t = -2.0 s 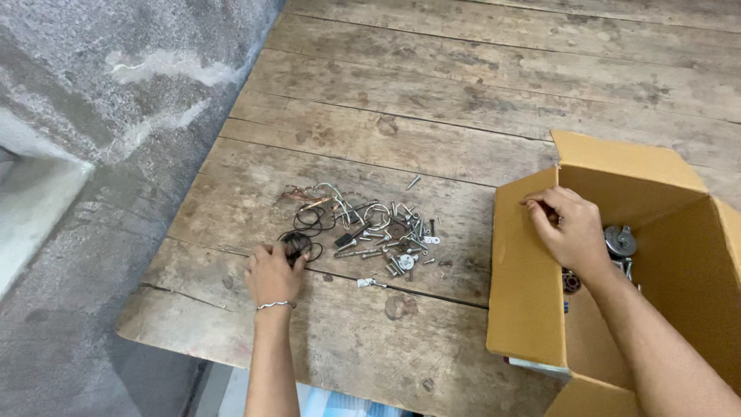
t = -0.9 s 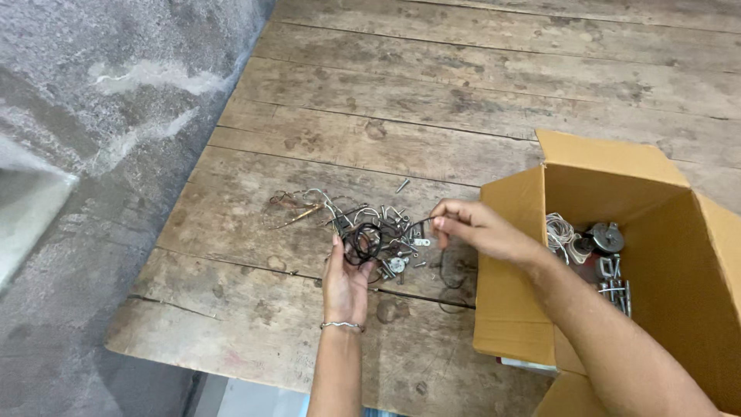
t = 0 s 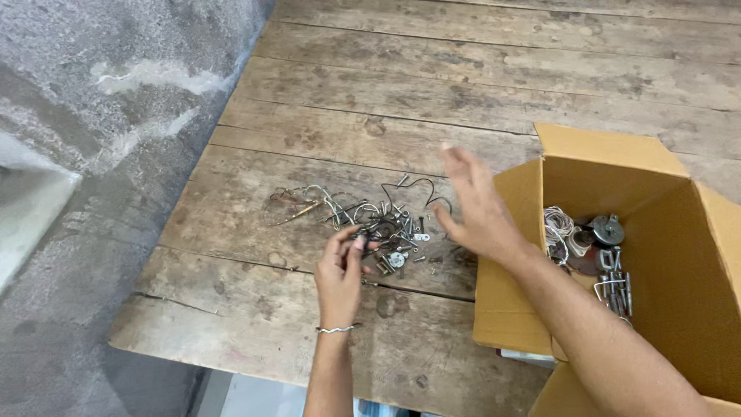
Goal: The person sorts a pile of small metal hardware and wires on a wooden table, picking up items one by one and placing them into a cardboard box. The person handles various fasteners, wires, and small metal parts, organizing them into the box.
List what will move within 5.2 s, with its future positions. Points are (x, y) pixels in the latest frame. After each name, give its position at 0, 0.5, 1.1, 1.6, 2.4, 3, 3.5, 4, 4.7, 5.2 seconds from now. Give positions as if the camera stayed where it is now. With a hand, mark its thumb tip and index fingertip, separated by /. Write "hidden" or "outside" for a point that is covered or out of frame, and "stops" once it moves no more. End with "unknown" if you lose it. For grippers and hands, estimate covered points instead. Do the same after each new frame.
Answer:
black wire: (382, 226) (421, 217) (404, 189) (433, 242) (448, 226) (445, 227) (434, 234) (427, 236) (426, 253) (368, 253)
left hand: (358, 241)/(359, 229) (378, 258)/(375, 238) (233, 271)/(249, 272) (416, 255)/(411, 256) (368, 253)/(365, 250) (401, 267)/(410, 278) (395, 259)/(407, 273) (383, 251)/(394, 253) (407, 277)/(417, 293) (359, 245)/(359, 229)
right hand: (434, 207)/(448, 150) (456, 187)/(447, 202) (555, 142)/(536, 135) (425, 244)/(424, 249) (487, 168)/(478, 177) (491, 170)/(488, 178) (471, 201)/(443, 181) (425, 264)/(421, 261) (430, 221)/(432, 225) (425, 277)/(420, 285)

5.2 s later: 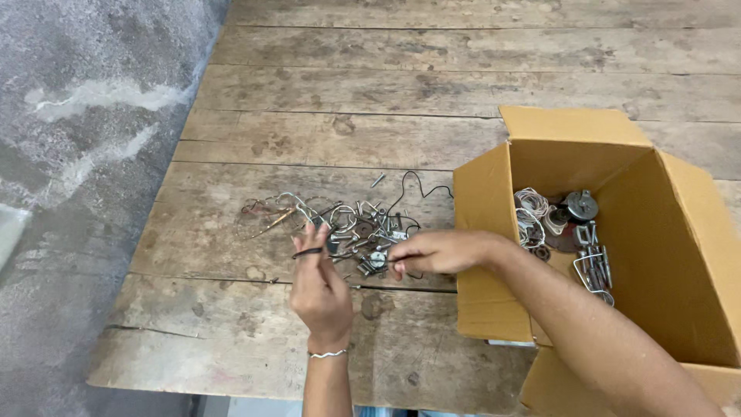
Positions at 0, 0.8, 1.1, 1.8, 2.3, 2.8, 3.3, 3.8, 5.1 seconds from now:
black wire: (336, 254) (325, 261) (403, 269) (380, 252) (287, 254) (320, 247) (365, 262) (401, 277) (381, 272)
left hand: (323, 247)/(321, 231) (320, 261)/(313, 240) (401, 276)/(415, 278) (393, 266)/(385, 265) (285, 258)/(270, 232) (299, 267)/(310, 229) (355, 253)/(376, 245) (398, 269)/(421, 274) (363, 301)/(402, 242)
right hand: (397, 270)/(394, 278) (392, 262)/(404, 270) (398, 233)/(407, 233) (397, 253)/(393, 254) (390, 265)/(386, 270) (394, 262)/(385, 269) (394, 251)/(393, 259) (394, 239)/(396, 245) (397, 250)/(393, 256)

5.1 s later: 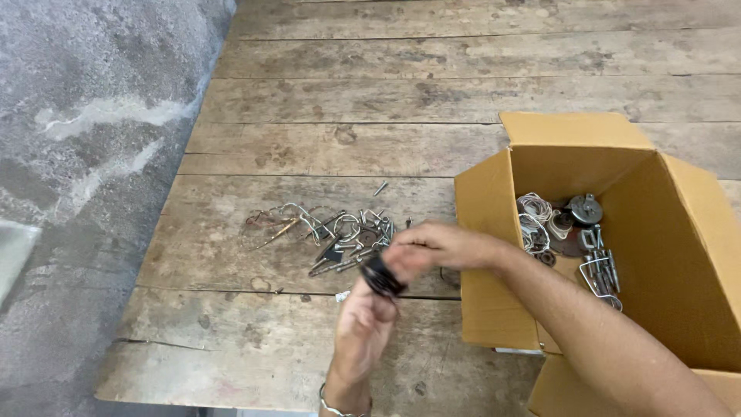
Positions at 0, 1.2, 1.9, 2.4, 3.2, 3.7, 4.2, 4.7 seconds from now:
black wire: (381, 277) (354, 258) (357, 264) (340, 259) (305, 272) (364, 266) (371, 258) (389, 279)
left hand: (364, 304)/(402, 247) (304, 267)/(333, 236) (328, 275)/(354, 241) (345, 261)/(362, 269) (305, 275)/(305, 253) (349, 268)/(374, 247) (396, 275)/(386, 270) (379, 273)/(401, 272)
right hand: (397, 256)/(392, 262) (393, 252)/(390, 261) (397, 270)/(386, 273) (394, 276)/(373, 248) (382, 296)/(377, 302) (385, 254)/(370, 252) (397, 263)/(398, 253) (398, 273)/(372, 269)

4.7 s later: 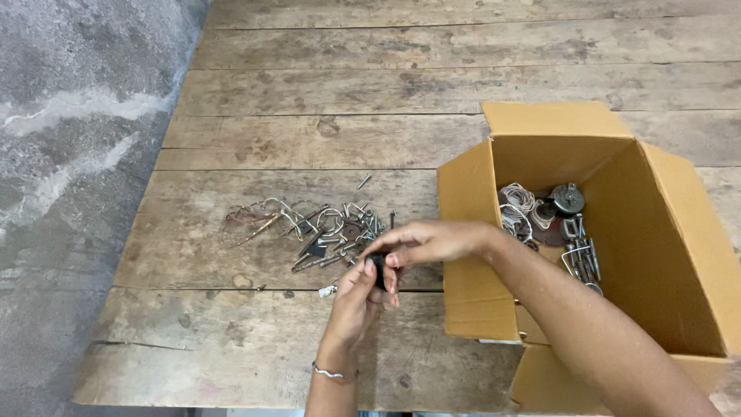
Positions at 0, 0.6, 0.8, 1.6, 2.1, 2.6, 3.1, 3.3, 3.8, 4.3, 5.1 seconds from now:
black wire: (377, 270) (383, 247) (389, 228) (578, 275) (573, 311) (584, 320) hidden hidden hidden hidden hidden
white twisted wire: (296, 218) (296, 218) (296, 218) (296, 218) (296, 218) (296, 218) (296, 218) (296, 218) (287, 207) (287, 213) (336, 228)
left hand: (368, 264)/(391, 261) (367, 242)/(372, 242) (376, 222)/(385, 226) (573, 243)/(551, 236) (578, 238)/(571, 228) (574, 233)/(572, 225) (396, 220)/(404, 212) (323, 225)/(318, 220) (302, 209)/(287, 220) (267, 212)/(269, 204) (265, 245)/(281, 239)
right hand: (387, 264)/(361, 260) (383, 246)/(374, 232) (393, 228)/(383, 209) (581, 268)/(578, 258) (576, 315)/(562, 301) (575, 292)/(577, 284) (438, 200)/(442, 196) (417, 218)/(421, 214) (417, 236)/(415, 225) (412, 240)/(408, 225) (413, 226)/(405, 222)

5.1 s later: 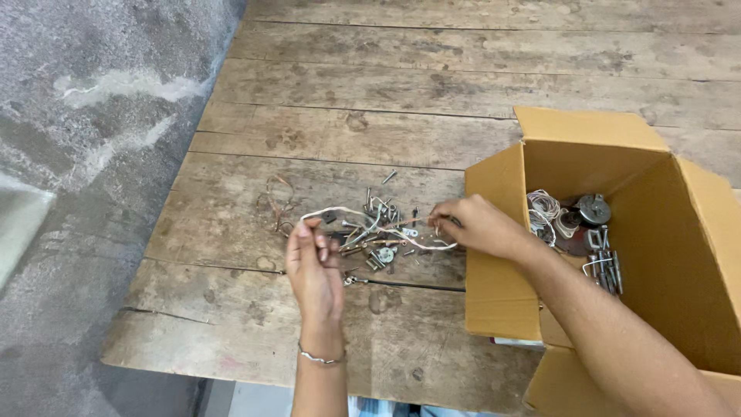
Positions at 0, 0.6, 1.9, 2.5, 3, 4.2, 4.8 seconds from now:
white twisted wire: (365, 220) (302, 232) (441, 203) (411, 242) (413, 250) (395, 244) (414, 247)
left hand: (301, 229)/(316, 225) (235, 257)/(255, 251) (393, 259)/(393, 244) (397, 250)/(405, 260) (412, 269)/(422, 284) (397, 247)/(400, 227) (409, 250)/(421, 262)
right hand: (439, 224)/(431, 220) (433, 235)/(431, 177) (500, 151)/(487, 161) (418, 241)/(410, 231) (428, 227)/(429, 228) (419, 254)/(416, 256) (419, 243)/(423, 239)

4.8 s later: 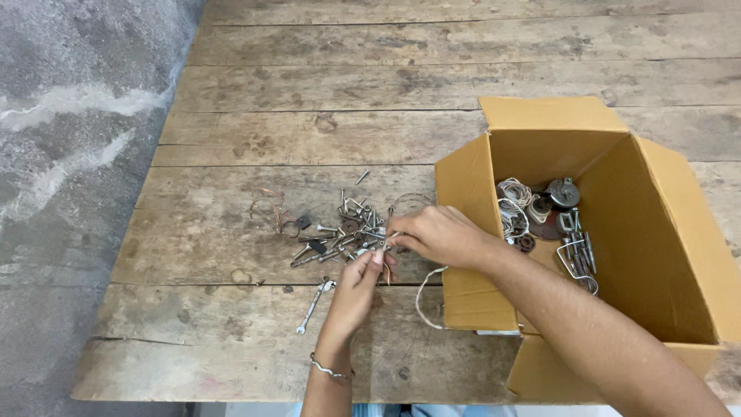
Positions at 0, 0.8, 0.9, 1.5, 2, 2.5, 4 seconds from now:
white twisted wire: (388, 246) (372, 240) (364, 241) (368, 244) (349, 248) (379, 251) (365, 252)
left hand: (383, 250)/(396, 261) (339, 249)/(344, 231) (330, 248)/(332, 227) (362, 252)/(365, 251) (320, 246)/(327, 224) (383, 257)/(382, 261) (375, 255)/(365, 226)
right hand: (391, 242)/(396, 238) (402, 257)/(389, 253) (409, 263)/(383, 241) (392, 237)/(395, 235) (386, 268)/(373, 262) (406, 260)/(402, 257) (386, 262)/(395, 257)

